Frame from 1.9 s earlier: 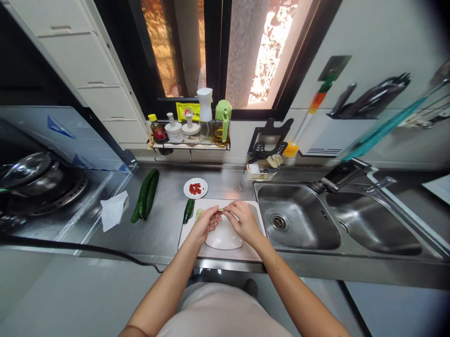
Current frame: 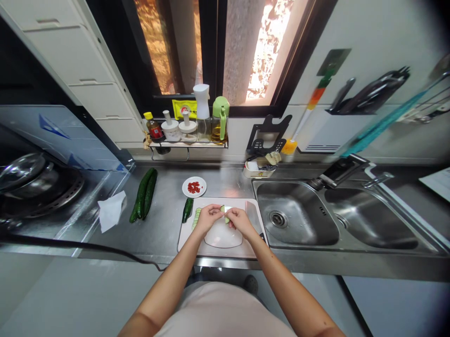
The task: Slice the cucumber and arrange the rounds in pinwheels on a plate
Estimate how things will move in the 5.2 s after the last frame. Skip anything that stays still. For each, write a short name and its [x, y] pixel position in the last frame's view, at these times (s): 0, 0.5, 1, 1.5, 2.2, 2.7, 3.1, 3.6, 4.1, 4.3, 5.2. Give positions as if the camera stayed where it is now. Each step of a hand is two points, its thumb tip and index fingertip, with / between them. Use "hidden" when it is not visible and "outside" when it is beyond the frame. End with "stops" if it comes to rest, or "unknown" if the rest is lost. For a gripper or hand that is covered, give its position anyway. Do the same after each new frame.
left hand: [225, 213]/[222, 208] [226, 218]/[221, 214] [220, 215]/[220, 212] [220, 214]/[222, 209] [220, 212]/[221, 208] [220, 211]/[221, 207] [220, 211]/[220, 207] [220, 211]/[220, 207] [219, 210]/[220, 206] [219, 210]/[220, 206] [205, 220]/[204, 216]
right hand: [227, 214]/[227, 218] [225, 218]/[225, 221] [224, 215]/[224, 214] [224, 218]/[224, 216] [224, 217]/[223, 216] [223, 217]/[222, 215] [222, 216]/[222, 214] [223, 216]/[222, 214] [223, 217]/[222, 214] [223, 217]/[222, 215] [228, 231]/[226, 226]

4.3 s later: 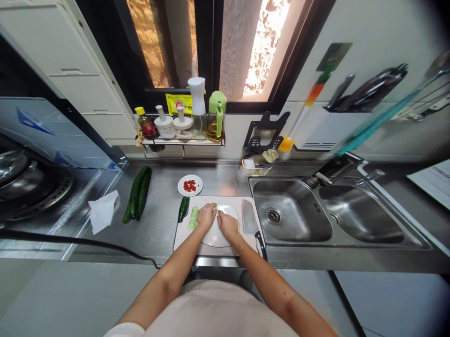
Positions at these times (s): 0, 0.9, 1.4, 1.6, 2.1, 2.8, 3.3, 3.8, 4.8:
thin cucumber slice: hidden hidden [191, 226] [191, 226] [190, 226] [191, 227] [200, 220] [215, 213] [218, 212]
left hand: [215, 209]/[216, 205] [201, 220]/[200, 215] [190, 229]/[186, 227] [190, 229]/[186, 227] [190, 228]/[187, 227] [192, 228]/[189, 228] [200, 219]/[197, 217] [219, 217]/[214, 211] [217, 211]/[216, 212]
right hand: [219, 216]/[219, 213] [224, 230]/[223, 225] [226, 236]/[223, 232] [225, 236]/[223, 232] [224, 238]/[222, 235] [222, 237]/[219, 233] [223, 229]/[220, 227] [218, 216]/[215, 217] [222, 213]/[219, 213]

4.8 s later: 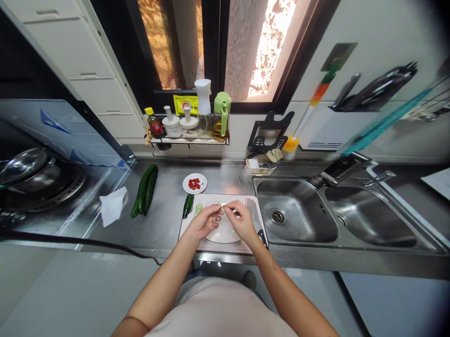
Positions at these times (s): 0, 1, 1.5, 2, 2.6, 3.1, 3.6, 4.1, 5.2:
left hand: [221, 206]/[220, 208] [223, 208]/[218, 197] [224, 209]/[222, 196] [223, 209]/[221, 201] [220, 209]/[217, 207] stops

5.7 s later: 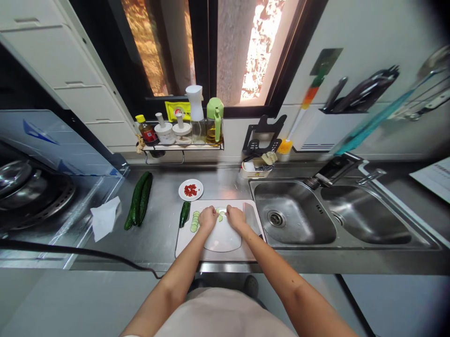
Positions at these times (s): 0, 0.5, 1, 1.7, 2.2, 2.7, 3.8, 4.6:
thin cucumber slice: hidden hidden hidden hidden hidden [193, 227] [193, 228] [217, 219]
left hand: [217, 213]/[215, 214] [217, 213]/[215, 214] [217, 213]/[215, 213] [217, 213]/[217, 215] [200, 226]/[199, 227] [192, 229]/[188, 228] [193, 228]/[192, 228] [215, 217]/[209, 207]
right hand: [227, 212]/[228, 211] [227, 212]/[228, 211] [228, 212]/[228, 211] [222, 220]/[223, 220] [226, 239]/[225, 240] [222, 242]/[222, 244] [222, 244]/[221, 245] [219, 210]/[218, 212]

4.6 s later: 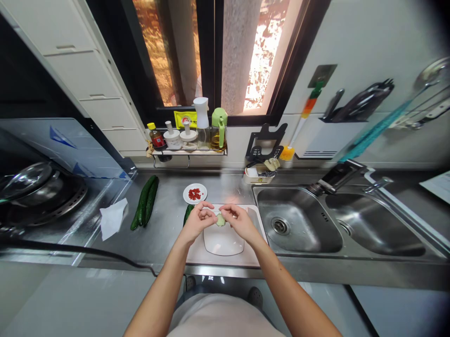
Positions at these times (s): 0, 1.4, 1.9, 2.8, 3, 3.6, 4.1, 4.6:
thin cucumber slice: [220, 220] [218, 211] [220, 212] [224, 216] [226, 217] [233, 231] stops
left hand: [219, 217]/[212, 208] [221, 213]/[217, 207] [223, 215]/[219, 208] [227, 216]/[223, 209] [229, 216]/[224, 209] [235, 229]/[230, 224] [234, 235]/[231, 230] [233, 233]/[232, 227]
right hand: [222, 211]/[221, 213] [224, 214]/[222, 217] [224, 214]/[225, 221] [229, 217]/[227, 220] [229, 217]/[230, 221] [236, 231]/[235, 235] [239, 235]/[238, 237] [238, 235]/[238, 236]

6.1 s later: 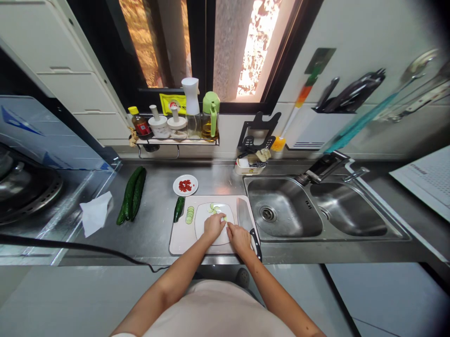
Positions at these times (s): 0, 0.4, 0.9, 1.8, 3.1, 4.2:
thin cucumber slice: [188, 221] [188, 221] [188, 221] [188, 221] [188, 218] [207, 209]
left hand: [224, 221]/[225, 216] [224, 221]/[225, 216] [224, 221]/[225, 215] [213, 225]/[214, 221] [188, 221]/[187, 220] [205, 206]/[198, 196]
right hand: [229, 228]/[228, 225] [229, 228]/[228, 225] [228, 228]/[228, 225] [227, 226]/[225, 225] [212, 237]/[210, 236] [216, 203]/[214, 201]

